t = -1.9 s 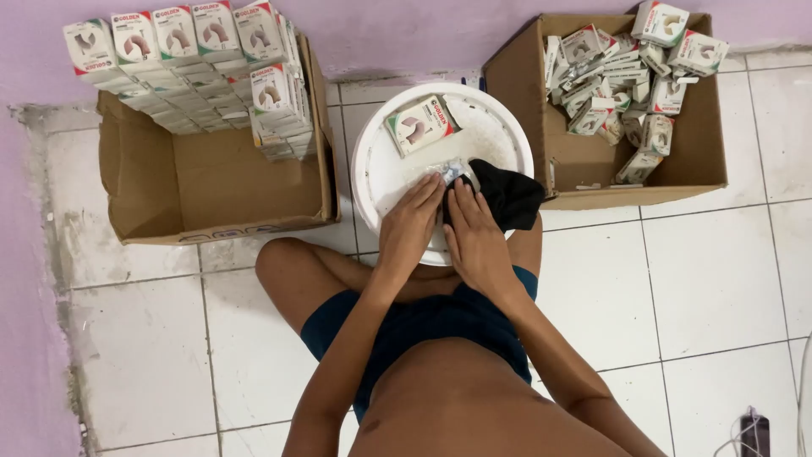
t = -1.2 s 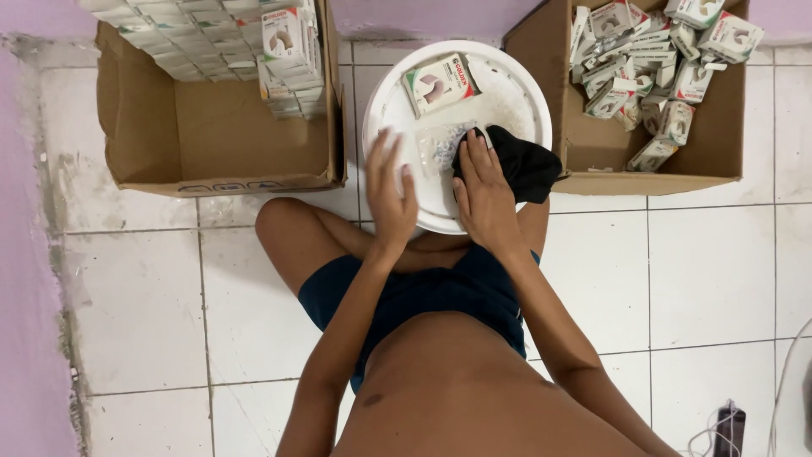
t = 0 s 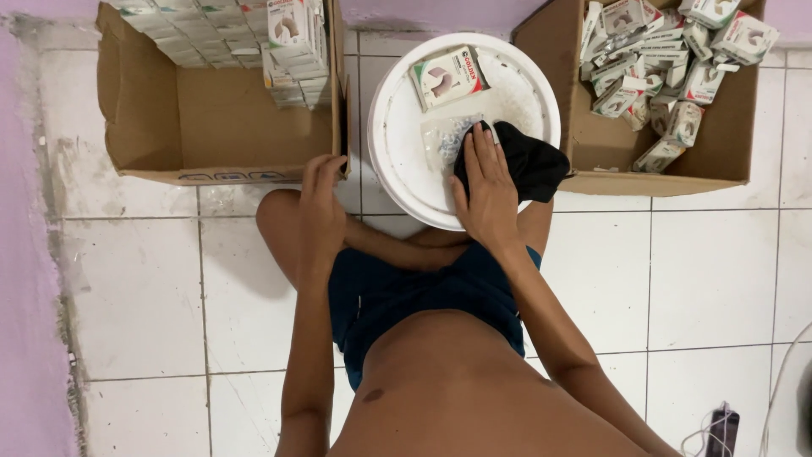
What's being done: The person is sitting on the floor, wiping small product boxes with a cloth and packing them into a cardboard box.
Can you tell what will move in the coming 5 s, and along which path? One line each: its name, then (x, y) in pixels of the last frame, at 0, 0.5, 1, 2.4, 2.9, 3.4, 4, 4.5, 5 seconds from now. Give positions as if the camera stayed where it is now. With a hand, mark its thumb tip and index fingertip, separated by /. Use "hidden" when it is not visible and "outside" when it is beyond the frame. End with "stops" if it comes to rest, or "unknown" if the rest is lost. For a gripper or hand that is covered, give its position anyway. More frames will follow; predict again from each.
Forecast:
clear plastic bag of small clips: (445, 141) (458, 131) (463, 125) (459, 135) (473, 130) (471, 130) (439, 135) (472, 135) (472, 126)
left hand: (349, 171)/(359, 171) (448, 167)/(457, 135) (437, 162)/(454, 125) (439, 163)/(451, 124) (437, 163)/(449, 121) (435, 162)/(441, 137) (430, 159)/(428, 139) (423, 162)/(427, 143) (422, 159)/(423, 147)
right hand: (451, 175)/(467, 135) (460, 166)/(465, 130) (452, 174)/(455, 138) (452, 176)/(466, 135) (444, 176)/(442, 138) (445, 177)/(443, 139) (448, 158)/(457, 121) (434, 176)/(426, 143) (430, 160)/(426, 131)

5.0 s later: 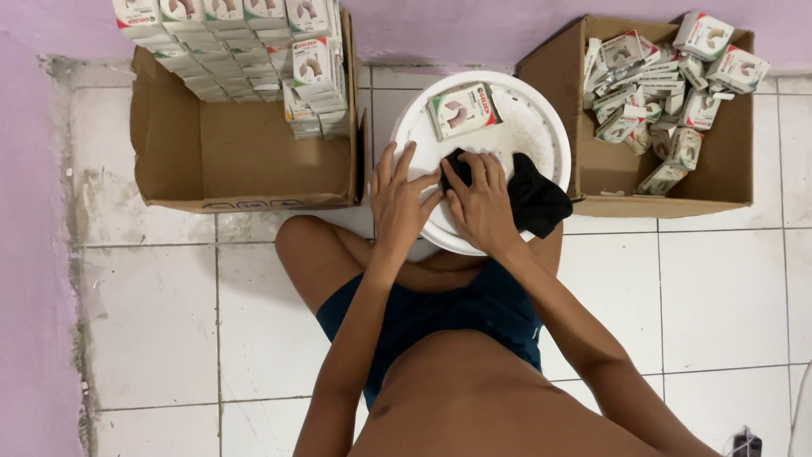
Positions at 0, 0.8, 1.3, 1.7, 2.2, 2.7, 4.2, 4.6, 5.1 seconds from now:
clear plastic bag of small clips: (487, 157) (488, 156) (489, 156) (490, 157) (476, 152) (463, 147) (484, 153) (481, 157) (490, 154)
left hand: (440, 189)/(441, 177) (438, 191)/(437, 160) (436, 191)/(434, 160) (434, 195)/(433, 165) stops
right hand: (449, 191)/(443, 163) (450, 185)/(438, 165) (449, 187)/(437, 169) (452, 189)/(436, 176) (453, 187)/(437, 167) (447, 189)/(436, 171) (425, 228)/(454, 173) (463, 223)/(461, 203) (438, 200)/(456, 156)

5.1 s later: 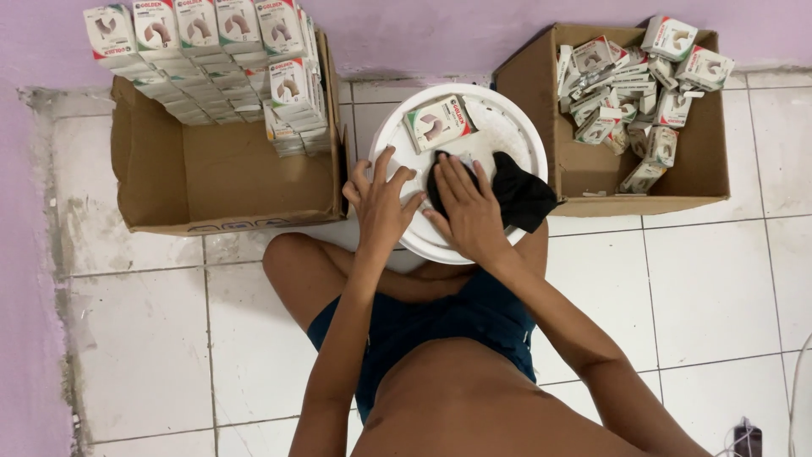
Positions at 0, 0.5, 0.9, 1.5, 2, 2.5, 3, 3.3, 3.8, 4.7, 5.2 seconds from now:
clear plastic bag of small clips: (467, 164) (432, 174) (463, 167) (434, 180) (462, 175) (449, 181) (448, 190) (455, 177) (455, 178) (447, 184) (447, 188)
left hand: (420, 194)/(411, 180) (419, 192)/(411, 179) (420, 193)/(412, 179) (420, 193)/(413, 181) (446, 204)/(452, 169) (444, 198)/(444, 160) stops
right hand: (418, 212)/(434, 167) (423, 200)/(444, 158) (422, 206)/(438, 164) (431, 201)/(449, 155) (452, 219)/(459, 183) (463, 200)/(455, 179) (461, 190)/(454, 169) (466, 204)/(457, 182) (468, 212)/(459, 191) (454, 183)/(444, 165) (460, 192)/(451, 170)

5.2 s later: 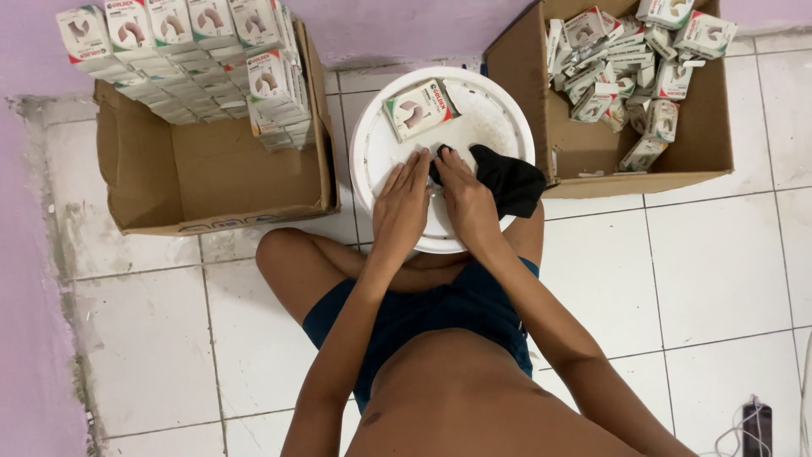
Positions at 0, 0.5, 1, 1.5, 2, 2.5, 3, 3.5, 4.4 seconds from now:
clear plastic bag of small clips: (431, 176) (436, 160) (445, 161) (441, 161) (443, 165) (442, 164) (437, 175) (436, 183) (432, 181)
left hand: (427, 189)/(426, 151) (425, 190)/(427, 151) (422, 191)/(426, 152) (425, 199)/(427, 154) (425, 203)/(426, 152) (422, 202)/(425, 151) (422, 201)/(434, 172) (418, 172)/(423, 155) (425, 193)/(433, 157)
right hand: (444, 180)/(435, 158) (442, 188)/(433, 166) (441, 192)/(431, 169) (446, 199)/(432, 177) (443, 204)/(428, 183) (441, 204)/(427, 181) (467, 159)/(457, 140) (530, 175)/(522, 155) (432, 200)/(432, 165)

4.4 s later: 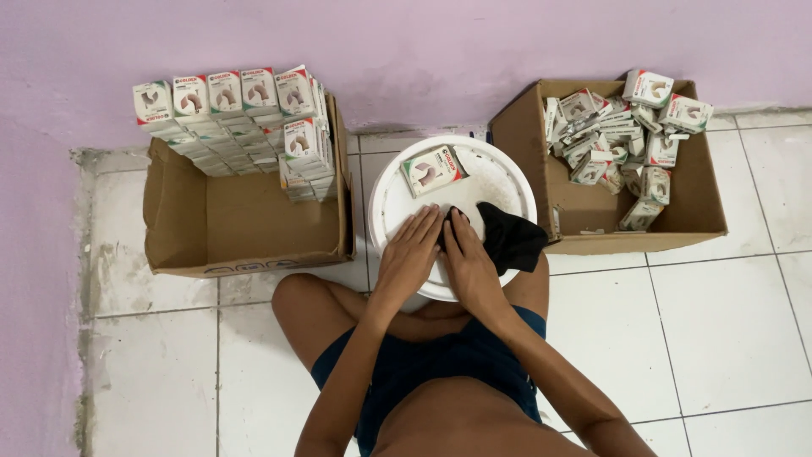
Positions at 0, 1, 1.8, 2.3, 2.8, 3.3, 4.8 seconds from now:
clear plastic bag of small clips: (443, 234) (435, 226) (430, 231) (449, 215) (451, 215) (452, 214) (445, 221)
left hand: (436, 244)/(444, 212) (431, 241)/(437, 219) (422, 237)/(430, 215) (424, 241)/(432, 212) (421, 246)/(421, 206) (421, 237)/(417, 219) (407, 252)/(394, 191)
right hand: (442, 251)/(443, 219) (449, 240)/(446, 213) (445, 250)/(431, 226) (442, 250)/(428, 228) (421, 256)/(422, 225) (413, 264)/(424, 228) (399, 262)/(410, 238)

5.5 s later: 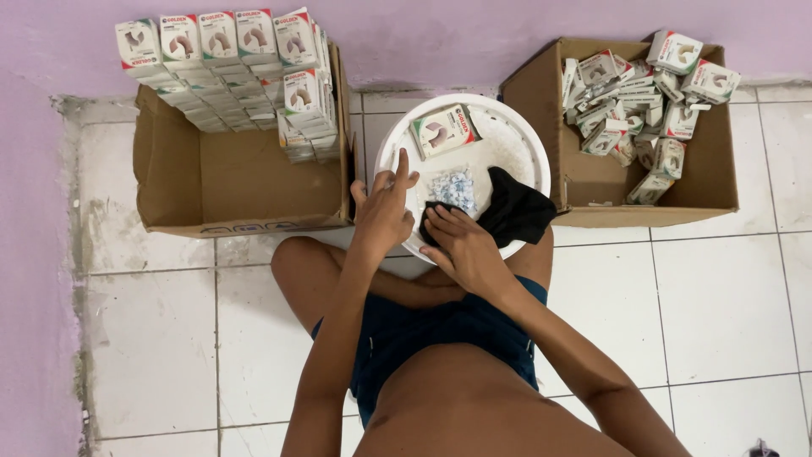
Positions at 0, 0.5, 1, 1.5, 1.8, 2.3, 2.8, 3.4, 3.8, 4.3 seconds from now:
left hand: (408, 215)/(403, 153) (417, 209)/(409, 160) (420, 209)/(437, 183) (437, 203)/(446, 179) (444, 199)/(442, 181) (439, 198)/(441, 184) (438, 198)/(441, 185) (438, 203)/(442, 182) stops
right hand: (419, 248)/(424, 223) (431, 212)/(427, 193) (426, 228)/(451, 179) (430, 240)/(453, 191) (432, 231)/(450, 172) (425, 230)/(451, 173) (423, 246)/(451, 186) (419, 248)/(450, 185) (416, 268)/(451, 194) (417, 252)/(452, 186)

